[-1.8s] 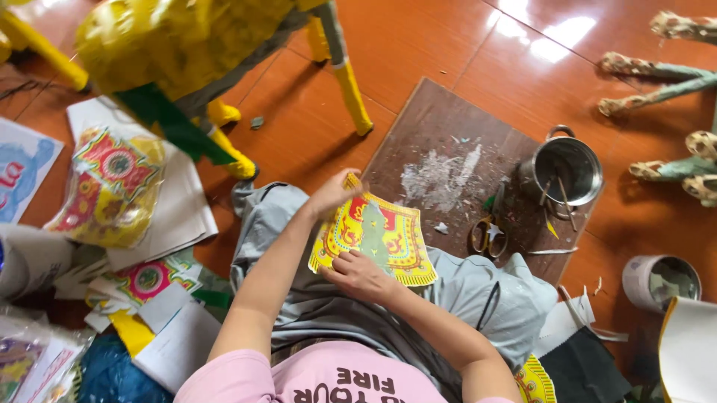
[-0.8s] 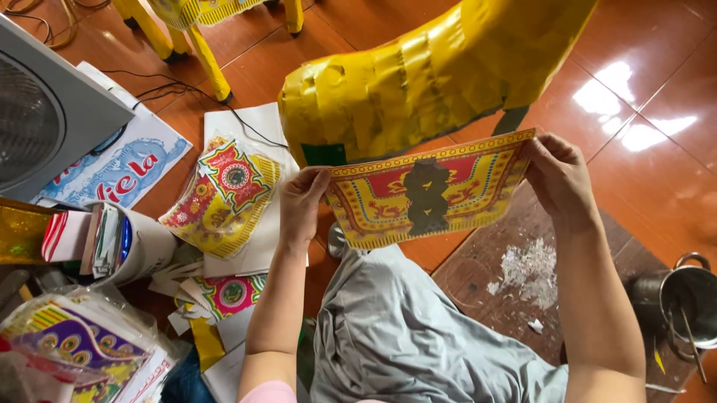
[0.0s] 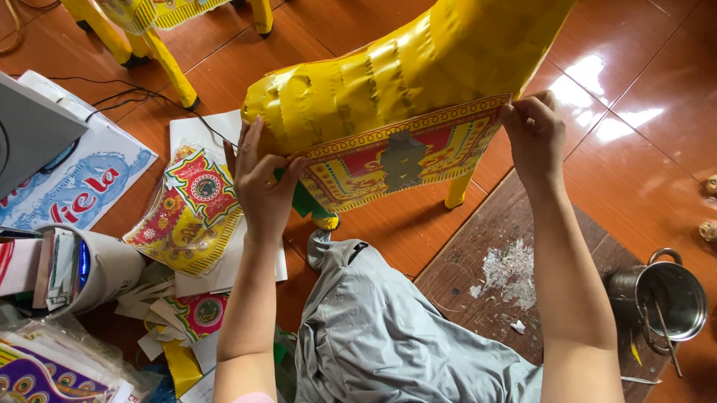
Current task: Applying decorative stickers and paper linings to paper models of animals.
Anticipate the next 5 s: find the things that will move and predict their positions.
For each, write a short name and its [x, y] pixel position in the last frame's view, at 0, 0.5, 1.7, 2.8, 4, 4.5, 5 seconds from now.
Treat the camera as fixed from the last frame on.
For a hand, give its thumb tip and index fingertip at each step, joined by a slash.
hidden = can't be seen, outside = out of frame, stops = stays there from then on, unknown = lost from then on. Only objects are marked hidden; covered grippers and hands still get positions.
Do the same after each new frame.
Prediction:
red and yellow paper saddle decoration: [401, 157] [395, 158] [393, 159] [384, 144] stops
yellow paper horse model: [387, 84] [387, 84] [393, 92] [370, 98] hidden [379, 73] [348, 134]
left hand: [303, 160]/[290, 167] [292, 155]/[272, 158] [380, 100]/[356, 67] [308, 103]/[296, 70] unknown
right hand: [503, 108]/[503, 115] [498, 109]/[504, 116] [469, 108]/[557, 36] [537, 302]/[536, 300] [515, 330]/[517, 322] [508, 333]/[511, 323] [524, 332]/[523, 319]

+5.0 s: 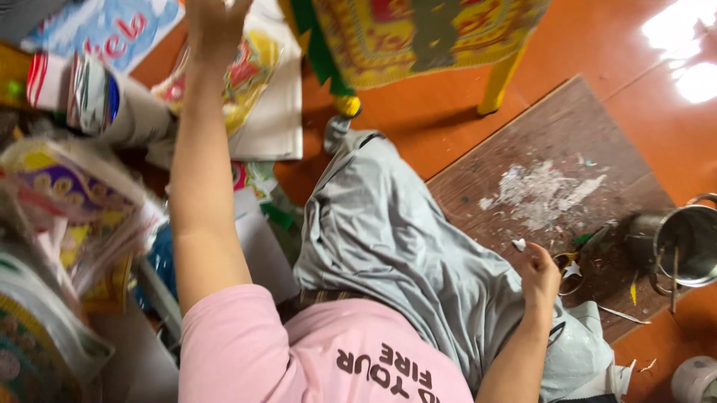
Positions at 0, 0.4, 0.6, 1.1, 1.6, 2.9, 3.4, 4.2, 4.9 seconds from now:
fringed yellow paper tail: hidden hidden hidden hidden hidden hidden hidden [261, 102] [458, 220]
glue brush stick: [658, 263] hidden hidden hidden hidden hidden hidden hidden [610, 297]
left hand: [253, 11]/outside [223, 134]/[220, 139] [199, 153]/[195, 152] [114, 141]/[98, 137] [121, 134]/[114, 133] [122, 117]/[96, 114] [114, 111]/[113, 109] [269, 113]/[268, 102] [459, 194]/[469, 190]
right hand: [525, 256]/[528, 245] [525, 246]/[530, 249] [528, 240]/[531, 250] [513, 233]/[513, 232] [500, 248]/[504, 242] [485, 254]/[491, 248] [488, 254]/[496, 249] [519, 254]/[520, 247] [573, 288]/[598, 298]

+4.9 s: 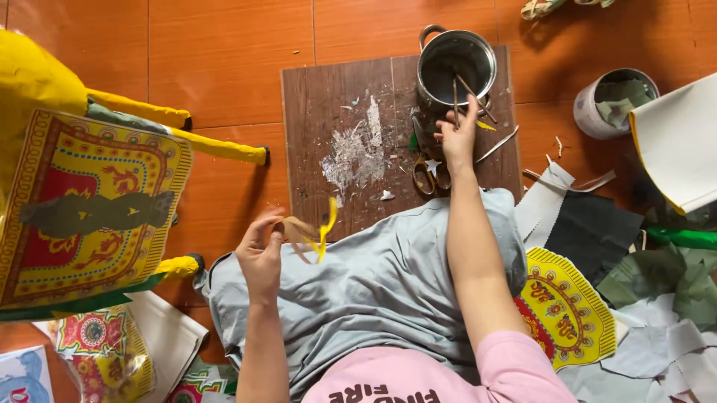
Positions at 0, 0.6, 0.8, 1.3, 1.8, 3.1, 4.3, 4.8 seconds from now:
yellow paper horse model: [39, 146] [39, 146] [39, 146] [39, 146] [39, 146] [39, 146] outside outside
fringed yellow paper tail: [305, 235] [297, 228] [300, 231] [300, 228] [290, 222] [289, 227] outside [137, 360]
glue brush stick: [456, 101] [444, 89] [431, 91] [431, 91] [367, 102] [419, 81] [439, 86] [439, 86]
left hand: [278, 228]/[278, 217] [275, 230]/[272, 224] [279, 228]/[278, 223] [283, 230]/[283, 224] [253, 228]/[253, 215] [260, 239]/[250, 223] outside [112, 392]/[97, 392]
right hand: [446, 121]/[465, 101] [451, 127]/[451, 110] [437, 129]/[440, 116] [439, 125]/[431, 128] [408, 142]/[407, 140] [422, 117]/[416, 105] [196, 293]/[182, 282] [207, 259]/[212, 257]

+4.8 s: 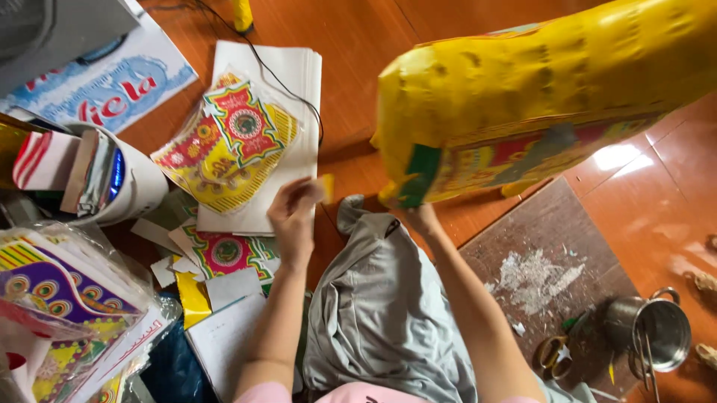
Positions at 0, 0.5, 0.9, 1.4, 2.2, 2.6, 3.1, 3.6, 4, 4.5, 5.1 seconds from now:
yellow paper horse model: [532, 95] [598, 143] [645, 145] [659, 149] [668, 169] outside [641, 98] [672, 64] [652, 60] [370, 1] [370, 1]
fringed yellow paper tail: [322, 190] [454, 160] [536, 175] [531, 191] [553, 204] [533, 200] hidden hidden hidden hidden hidden
left hand: [308, 193]/[306, 181] [464, 159]/[467, 149] [564, 182]/[575, 160] [644, 238]/[613, 169] [617, 225]/[647, 195] [487, 195]/[506, 172] [436, 177]/[438, 163] [422, 166]/[424, 152] [402, 158]/[400, 140] [439, 212]/[436, 202] [498, 329]/[504, 322]
right hand: [399, 196]/[400, 198] [460, 237]/[462, 221] [490, 261]/[487, 247] [506, 266]/[502, 248] [517, 272]/[514, 252] [523, 258]/[518, 230] [457, 217]/[456, 198] [553, 176]/[571, 166] [551, 190]/[579, 175] [622, 396]/[616, 390] outside

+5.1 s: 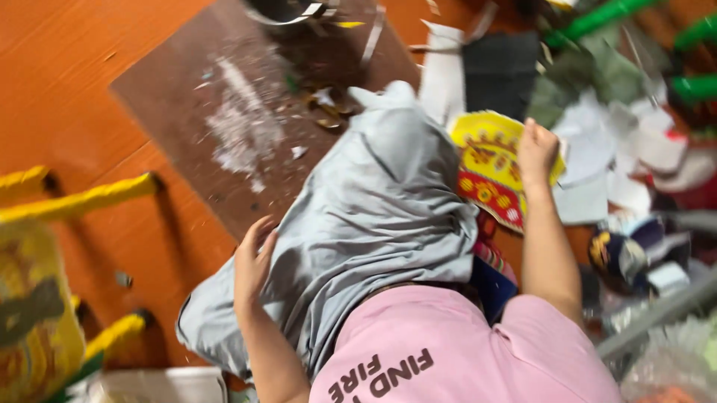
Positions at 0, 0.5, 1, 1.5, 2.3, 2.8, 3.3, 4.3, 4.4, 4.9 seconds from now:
glue brush stick: outside outside outside outside outside outside outside [314, 1] outside [297, 25]
white-backed notched paper cutout: hidden hidden hidden hidden hidden hidden [563, 37] [239, 193] [239, 195] [246, 195]
yellow and red fan-shaped paper decoration: [499, 166] [510, 168] [494, 155] [497, 148] stops
left hand: [274, 234]/[270, 219] [212, 260]/[215, 251] [193, 272]/[192, 262] [168, 344]/[167, 338] [207, 302]/[208, 295] [205, 303]/[205, 297] [209, 273]/[209, 261] [249, 207]/[253, 202] [249, 207]/[249, 201] [251, 212]/[236, 205]
right hand: [530, 119]/[529, 136] [504, 135]/[510, 116] [484, 122]/[492, 101] [479, 37]/[481, 29] outside unknown

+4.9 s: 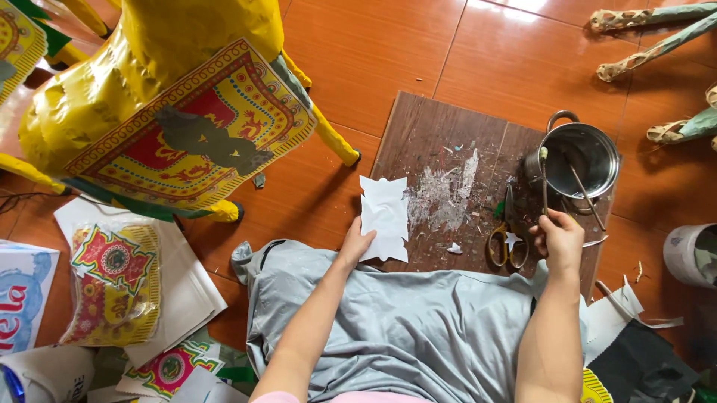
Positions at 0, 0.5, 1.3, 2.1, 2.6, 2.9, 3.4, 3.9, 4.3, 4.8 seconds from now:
glue brush stick: [544, 181] [554, 174] [440, 206] [439, 209] [432, 215] [421, 206] [406, 210] [436, 246] [446, 210] [407, 236]
white-backed notched paper cutout: [384, 218] [388, 220] [384, 221] [388, 214] [391, 210] [389, 208] [393, 207] [397, 207] stops
left hand: [375, 231]/[370, 215] [375, 235]/[366, 213] [367, 237]/[368, 214] [374, 234]/[371, 210] [379, 232]/[372, 210] [378, 233]/[371, 211] [366, 231]/[372, 220] [381, 241]/[387, 234] [416, 278]/[412, 250] [417, 276]/[412, 251]
right hand: [542, 216]/[540, 210] [557, 204]/[547, 203] [477, 232]/[474, 226] [472, 236]/[466, 225] [461, 236]/[457, 225] [446, 223]/[441, 216] [438, 217]/[431, 212] [474, 248]/[468, 242] [481, 230]/[475, 223] [444, 246]/[437, 239]

